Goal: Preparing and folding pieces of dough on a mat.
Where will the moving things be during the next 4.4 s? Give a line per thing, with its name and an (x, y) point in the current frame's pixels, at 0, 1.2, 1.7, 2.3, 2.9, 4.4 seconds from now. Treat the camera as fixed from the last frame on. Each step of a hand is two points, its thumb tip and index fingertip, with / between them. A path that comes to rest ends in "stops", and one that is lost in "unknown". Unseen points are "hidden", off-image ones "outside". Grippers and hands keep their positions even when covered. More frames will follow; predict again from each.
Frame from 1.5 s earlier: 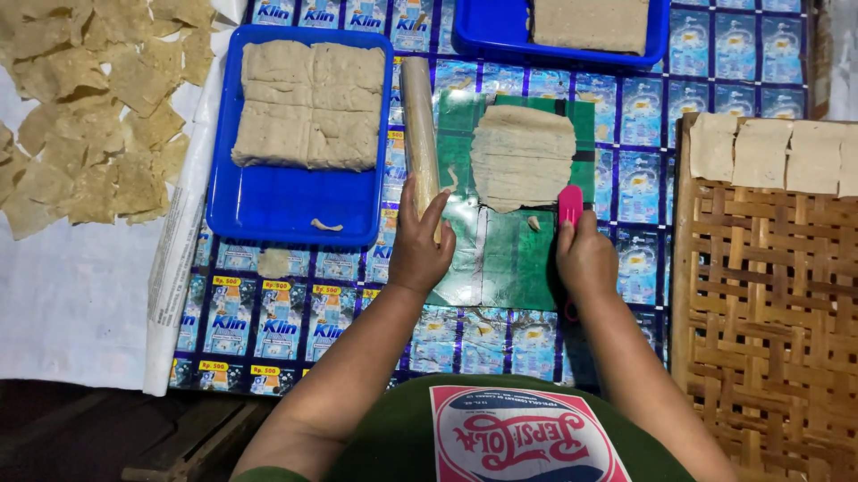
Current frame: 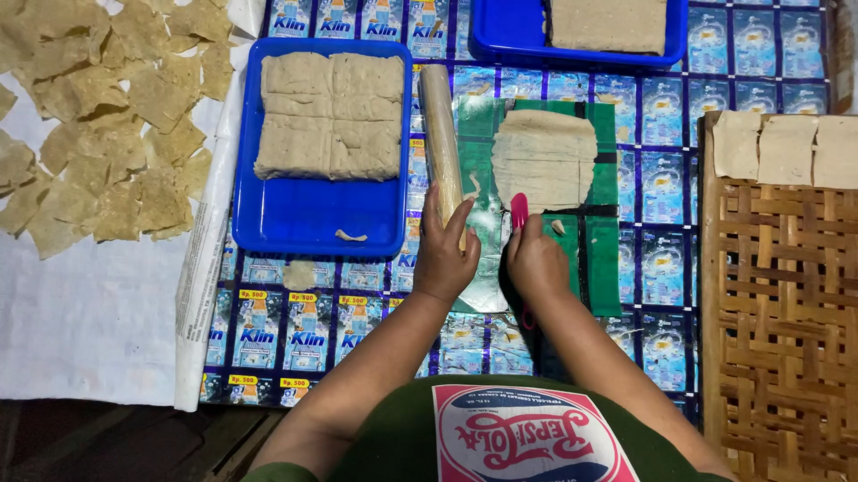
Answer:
pink plastic spatula: (520, 238) (633, 246) (614, 175) (626, 206) (532, 244) (609, 211)
small rectangular dough piece: hidden (545, 182) (545, 182) (545, 182) (545, 182) (516, 151)
left hand: (470, 227)/(474, 199) (468, 225)/(472, 196) (471, 229)/(475, 200) (472, 228)/(476, 199) (473, 228)/(476, 199) (522, 153)/(518, 153)
right hand: (517, 233)/(528, 234) (634, 247)/(616, 222) (629, 186)/(614, 170) (637, 210)/(630, 211) (548, 257)/(533, 241) (588, 201)/(586, 181)

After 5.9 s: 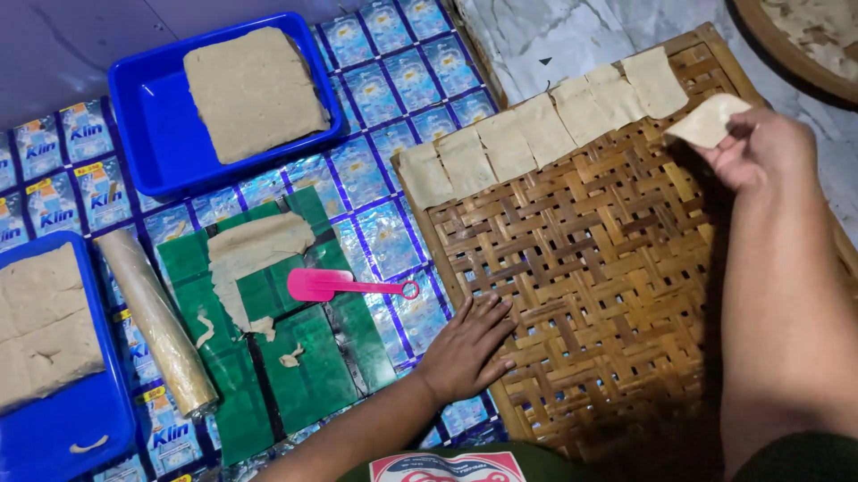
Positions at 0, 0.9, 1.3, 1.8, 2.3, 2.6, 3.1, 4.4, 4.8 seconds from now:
pink plastic spatula: (342, 285) (342, 285) (342, 285) (342, 285) (346, 269) (353, 261) (289, 262) (289, 275) (243, 314)
flattened dough sheet: (255, 250) (255, 250) (255, 250) (255, 250) (255, 250) (255, 250) (278, 242) (272, 246) (264, 251)
small rectangular dough piece: (708, 122) (701, 65) (701, 73) (610, 106) hidden hidden hidden hidden hidden
left hand: (510, 361)/(513, 316) (514, 348)/(518, 311) (512, 353)/(517, 318) (480, 353)/(490, 333) (274, 350)/(256, 323) (283, 359)/(253, 326) (283, 360)/(246, 328) (249, 367)/(209, 340) (247, 366)/(206, 341)
right hand: (738, 121)/(736, 113) (733, 84)/(728, 75) (735, 97)/(725, 94) (463, 229)/(470, 228) (368, 289)/(378, 281) (357, 279)/(367, 275) (321, 280)/(305, 250) (314, 293)/(304, 275) (278, 328)/(263, 308)

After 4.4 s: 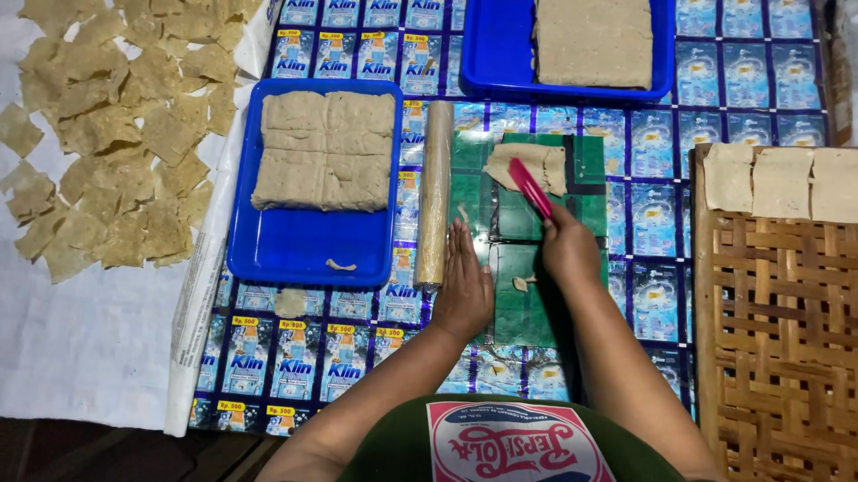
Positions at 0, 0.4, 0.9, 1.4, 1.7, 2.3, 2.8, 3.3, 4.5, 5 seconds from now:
pink plastic spatula: (540, 202) (486, 218) (583, 183) (589, 220) (544, 126) (541, 197) (595, 186) (629, 254) stops
plastic-wrapped rolling pin: (434, 193) (434, 193) (434, 193) (435, 188) (439, 182) (438, 178) (441, 173) (442, 156) (526, 170) (520, 181)
flattened dough sheet: (527, 169) (526, 171) (527, 169) (525, 168) (524, 162) (528, 169) (528, 163) (528, 163) (528, 192) (523, 189)
left hand: (484, 265)/(466, 226) (483, 264)/(465, 226) (487, 268)/(478, 226) (442, 238)/(413, 194) (443, 232)/(416, 191) (445, 228)/(417, 190) (443, 237)/(416, 193) (433, 232)/(409, 188) (477, 133)/(471, 141) (475, 160)/(470, 137)
right hand: (549, 228)/(543, 208) (502, 244)/(497, 220) (596, 217)/(582, 184) (607, 243)/(591, 224) (566, 139)/(541, 128) (553, 202)/(530, 185) (603, 218)/(593, 177) (615, 168)/(618, 141) (560, 124)/(579, 144) (563, 158)/(561, 127)

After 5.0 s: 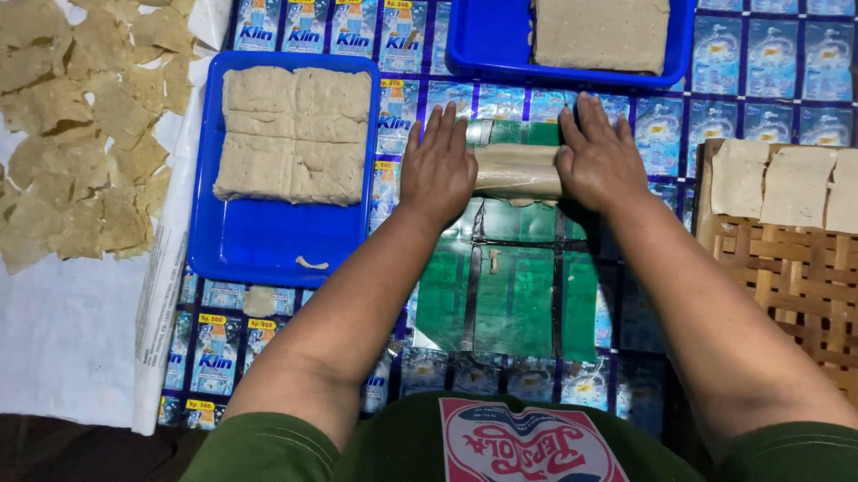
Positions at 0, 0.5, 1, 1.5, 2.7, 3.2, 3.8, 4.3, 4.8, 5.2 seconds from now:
plastic-wrapped rolling pin: (516, 173) (503, 202) (529, 152) (514, 173) (501, 241) (504, 195) (501, 232) (502, 222) (501, 213) (498, 246)
flattened dough sheet: (520, 181) (510, 178) (524, 190) (514, 198) (506, 205) (519, 221) (507, 202) (504, 194) (500, 191) (500, 211)
left hand: (468, 150)/(463, 122) (467, 185)/(458, 153) (478, 125)/(475, 80) (463, 158)/(457, 112) (455, 245)/(448, 204) (459, 154)/(445, 115) (458, 237)/(458, 199) (442, 231)/(451, 199) (463, 182)/(455, 152) (456, 234)/(451, 198)
right hand: (565, 149)/(565, 113) (543, 181)/(563, 183) (583, 117)/(595, 139) (567, 151)/(572, 156) (536, 265)/(561, 222) (543, 158)/(566, 117) (541, 247)/(542, 205) (563, 252)/(552, 210) (544, 192)/(563, 160) (532, 253)/(562, 211)

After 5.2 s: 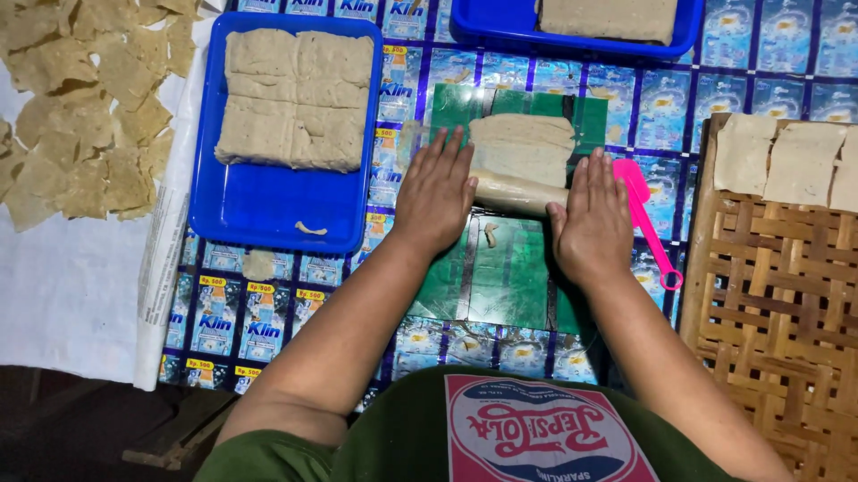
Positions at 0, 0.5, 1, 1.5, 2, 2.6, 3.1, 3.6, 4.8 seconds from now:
pink plastic spatula: (645, 217) (645, 217) (645, 217) (645, 217) (645, 217) (640, 245) (566, 312) (555, 293) (472, 285)
plastic-wrapped rolling pin: (516, 194) (520, 184) (514, 190) (530, 145) (520, 197) (454, 169) (442, 184) (439, 182) (432, 176)
flattened dough sheet: (520, 158) (523, 157) (517, 165) (526, 181) (526, 161) (524, 182) stops
left hand: (474, 180)/(470, 144) (485, 151)/(475, 121) (478, 158)/(472, 122) (487, 68)/(466, 23) (484, 193)/(476, 152) (441, 244)/(416, 214) (439, 252)/(422, 223) (438, 252)/(423, 224) (432, 248)/(417, 220)
right hand: (550, 203)/(583, 160) (560, 163)/(595, 125) (551, 174)/(574, 131) (581, 61)/(610, 14) (551, 204)/(589, 157) (625, 233)/(652, 233) (571, 273)/(584, 277) (562, 267)/(575, 266) (496, 265)/(510, 263)

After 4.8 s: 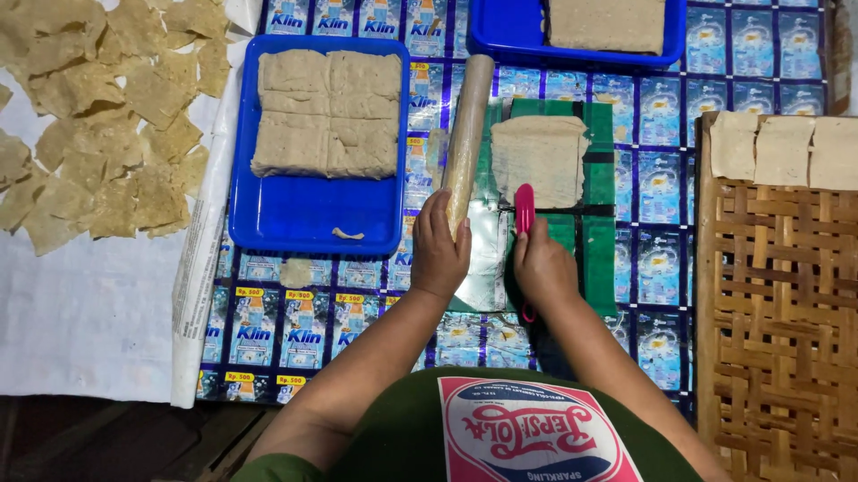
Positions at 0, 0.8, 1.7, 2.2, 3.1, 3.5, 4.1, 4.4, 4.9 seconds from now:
pink plastic spatula: (524, 233) (512, 206) (647, 177) (635, 154) (581, 146) (562, 151) (631, 201) (603, 199) (559, 207)
right hand: (522, 237)/(533, 236) (511, 212)/(521, 209) (635, 178)/(641, 176) (620, 158)/(624, 156) (566, 152)/(572, 153) (551, 161)/(556, 156) (624, 205)/(621, 202) (595, 207)/(593, 203) (557, 216)/(551, 208)

